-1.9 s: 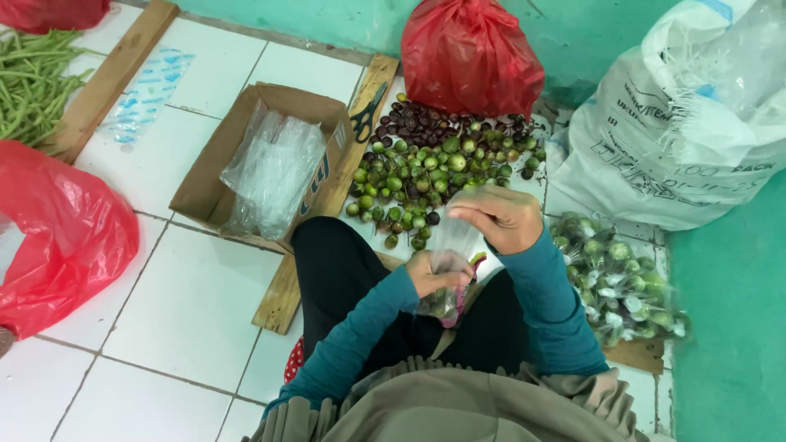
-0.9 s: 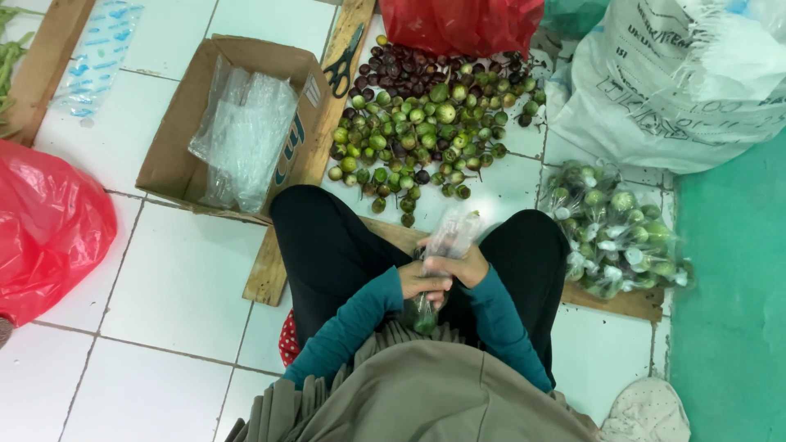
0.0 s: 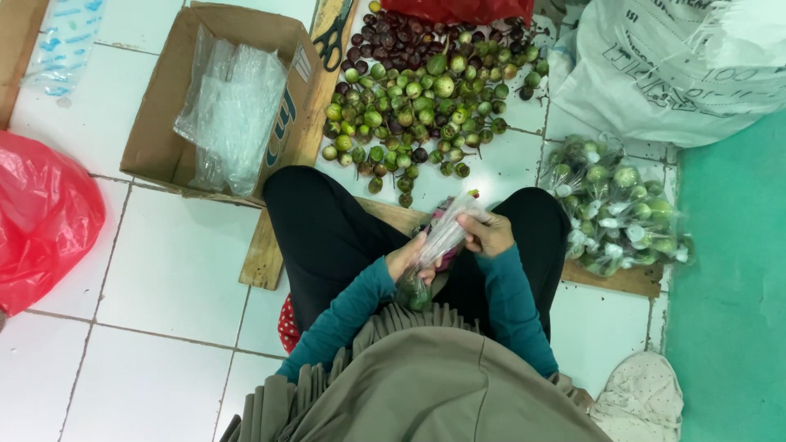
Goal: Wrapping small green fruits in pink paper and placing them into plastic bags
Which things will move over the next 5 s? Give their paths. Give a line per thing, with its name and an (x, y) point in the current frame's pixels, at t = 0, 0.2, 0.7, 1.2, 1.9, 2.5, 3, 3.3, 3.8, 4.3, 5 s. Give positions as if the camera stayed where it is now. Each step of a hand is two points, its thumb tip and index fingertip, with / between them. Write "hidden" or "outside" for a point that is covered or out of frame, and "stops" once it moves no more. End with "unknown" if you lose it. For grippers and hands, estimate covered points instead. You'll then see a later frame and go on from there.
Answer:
clear plastic bag of green fruits: (426, 270) (430, 268) (414, 282) (398, 270) (431, 258) (427, 234) (421, 241) (421, 244) (419, 242) (426, 244) (462, 240)
left hand: (425, 228)/(442, 261) (433, 246)/(443, 254) (436, 248)/(434, 267) (418, 246)/(413, 265) (441, 252)/(445, 248) (421, 219)/(424, 212) (426, 235)/(415, 235) (424, 232)/(416, 234) (417, 236)/(413, 234) (424, 242)/(423, 232) (458, 252)/(472, 225)
right hand: (458, 216)/(462, 218) (473, 209)/(474, 209) (442, 245)/(423, 230) (475, 231)/(472, 206) (441, 236)/(440, 242) (421, 233)/(427, 218) (429, 233)/(426, 227) (428, 233)/(431, 227) (430, 236)/(436, 210) (423, 238)/(430, 219) (474, 226)/(471, 221)

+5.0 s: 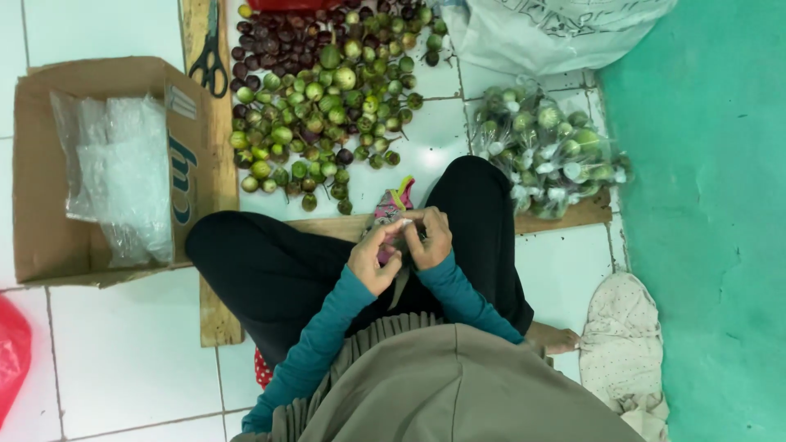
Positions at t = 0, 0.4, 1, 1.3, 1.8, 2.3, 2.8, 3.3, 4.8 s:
clear plastic bag of green fruits: (402, 238) (485, 164) (523, 193) hidden hidden hidden hidden hidden hidden
pink patterned cloth: (391, 214) (391, 214) (391, 214) (391, 214) (391, 214) (391, 214) (391, 214) (391, 214) (386, 250)
left hand: (402, 252)/(406, 221) (485, 209)/(502, 167) (510, 209)/(512, 189) (484, 217)/(499, 186) (216, 226)/(213, 214) (199, 253)/(196, 252) (187, 241)/(187, 230) (158, 236)/(153, 229) (268, 199)/(269, 199)
right hand: (409, 221)/(404, 217) (516, 163)/(507, 152) (539, 204)/(532, 179) (497, 188)/(485, 171) (244, 217)/(226, 212) (193, 248)/(211, 237) (181, 248)/(192, 238) (183, 234)/(184, 216) (383, 236)/(369, 214)

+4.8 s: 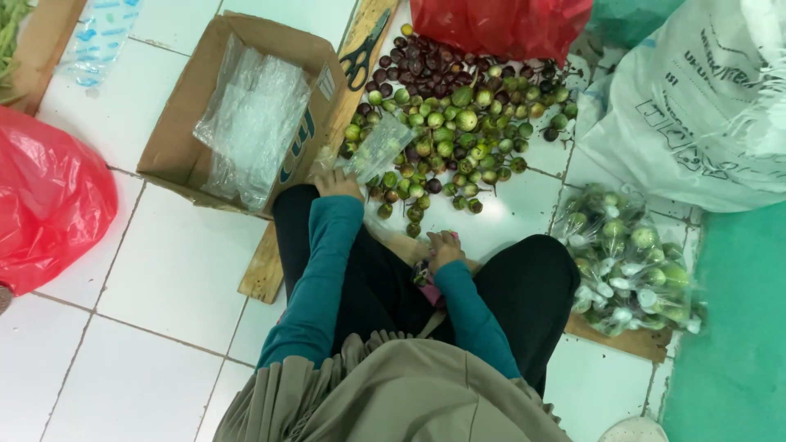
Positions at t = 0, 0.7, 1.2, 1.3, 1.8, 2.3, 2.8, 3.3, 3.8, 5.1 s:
pink patterned cloth: (429, 275) (516, 224) (508, 221) (506, 221) (463, 239) (468, 252) (429, 276) (424, 275) stops
small round green fruit: hidden hidden hidden (452, 157) (460, 224) (449, 238) (433, 244) (428, 241) stops
left hand: (352, 181)/(352, 181) (430, 146)/(431, 134) (447, 156)/(442, 141) (461, 159)/(458, 140) (472, 221)/(471, 216) (453, 244)/(458, 229) (447, 251)/(445, 232) (441, 242)/(440, 226) (431, 237)/(433, 225) (432, 244)/(432, 225)
right hand: (432, 261)/(428, 235) (533, 213)/(527, 203) (545, 213)/(542, 202) (541, 210)/(539, 200) (481, 206)/(475, 202) (502, 222)/(494, 216) (437, 248)/(444, 230) (436, 246)/(435, 231) (439, 247)/(439, 229) (436, 238)/(434, 222)

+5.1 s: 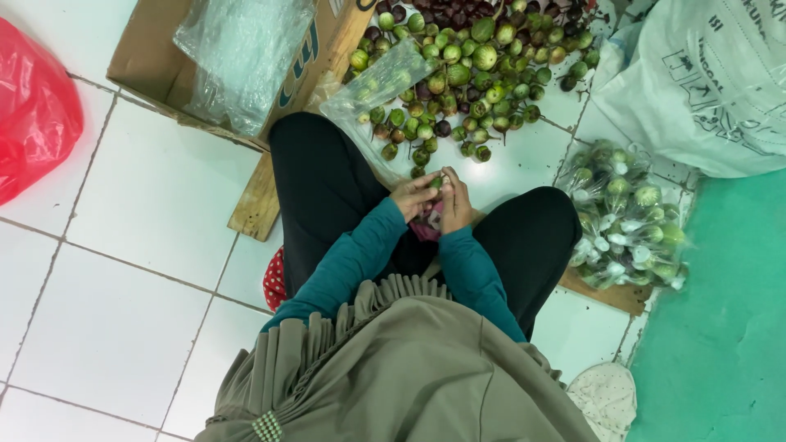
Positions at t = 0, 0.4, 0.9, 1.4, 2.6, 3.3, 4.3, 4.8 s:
pink patterned cloth: (429, 219) (426, 223) (439, 215) (438, 221) (442, 220) (450, 216) (436, 217) (429, 220)
small round green fruit: (436, 182) (421, 192) (432, 191) (441, 193) (446, 198) (439, 193) (434, 187) (439, 185)
left hand: (439, 191)/(438, 173) (434, 196)/(431, 159) (432, 200)/(430, 157) (449, 201)/(445, 179) (447, 197)/(453, 187) (443, 198)/(444, 178) (435, 180)/(430, 167) (434, 183)/(432, 184)
right hand: (447, 184)/(445, 167) (431, 194)/(428, 178) (456, 183)/(475, 163) (455, 184)/(456, 176) (460, 187)/(461, 181) (478, 181)/(476, 175) (452, 187)/(453, 172) (431, 194)/(434, 175)

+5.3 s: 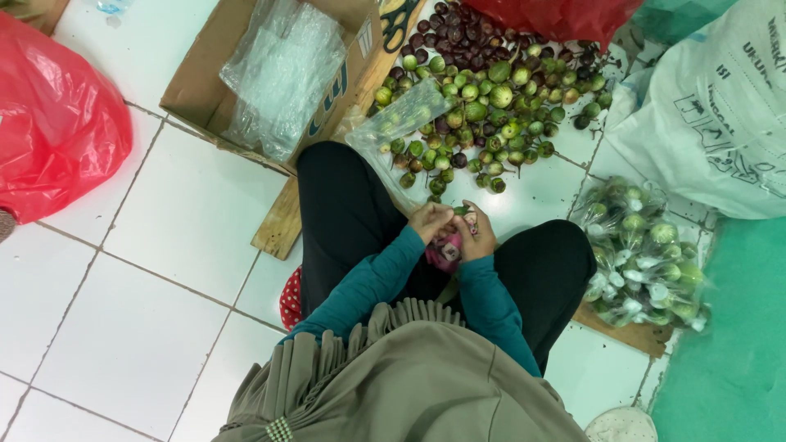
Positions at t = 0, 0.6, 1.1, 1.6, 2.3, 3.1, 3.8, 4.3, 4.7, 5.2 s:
pink patterned cloth: (448, 244) (459, 246) (455, 256) (435, 263) (460, 271) (459, 260) (466, 252) (461, 250) (463, 249) (452, 250)
small clear plastic bag: (387, 176) (386, 167) (400, 179) (405, 183) (423, 202) (420, 201) (452, 169) stops
small round green fruit: (461, 211) (474, 214) (463, 226) (468, 230) (476, 238) hidden hidden hidden hidden hidden
left hand: (456, 211)/(449, 213) (418, 195)/(414, 195) (421, 198)/(424, 193) (424, 211)/(421, 210) (439, 218)/(450, 212) (426, 208)/(441, 184) (407, 133)/(415, 111) (434, 212)/(426, 218) (444, 207)/(441, 190) (457, 213)/(456, 215)
right hand: (456, 214)/(466, 199) (471, 211)/(483, 201) (460, 229)/(470, 210) (432, 249)/(441, 229) (470, 246)/(487, 226) (480, 231)/(498, 211) (495, 237)/(505, 208) (488, 234)/(499, 205) (487, 218)/(488, 209) (462, 225)/(465, 203)

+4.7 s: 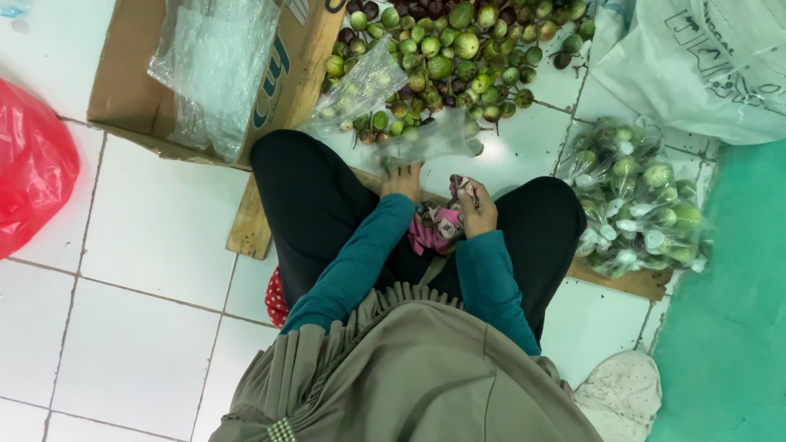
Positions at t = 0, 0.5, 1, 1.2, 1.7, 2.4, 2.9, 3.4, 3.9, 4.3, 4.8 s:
pink patterned cloth: (440, 225) (425, 230) (430, 228) (419, 233) (425, 235) (445, 220) (480, 211) (531, 214) (478, 180) (477, 217) (539, 232)
small round green fruit: hidden hidden (437, 192) (434, 194) (427, 199) (452, 189) (461, 201) (480, 227) (480, 224) (471, 212) (465, 189)
left hand: (419, 178)/(412, 162) (432, 185)/(432, 186) (436, 188)/(437, 181) (440, 193)/(440, 185) (441, 207)/(435, 178) (449, 204)/(445, 169) (454, 210)/(462, 184) (465, 235)/(477, 166) (470, 231)/(483, 198) (466, 219)/(480, 191) (455, 188)/(471, 177)
right hand: (460, 188)/(461, 178) (433, 201)/(431, 179) (455, 193)/(455, 172) (431, 195)/(427, 178) (437, 201)/(446, 198) (469, 181)/(468, 187) (526, 192)/(524, 173) (602, 203)/(614, 179) (559, 227)/(559, 198) (469, 238)/(500, 182) (575, 242)/(556, 245)

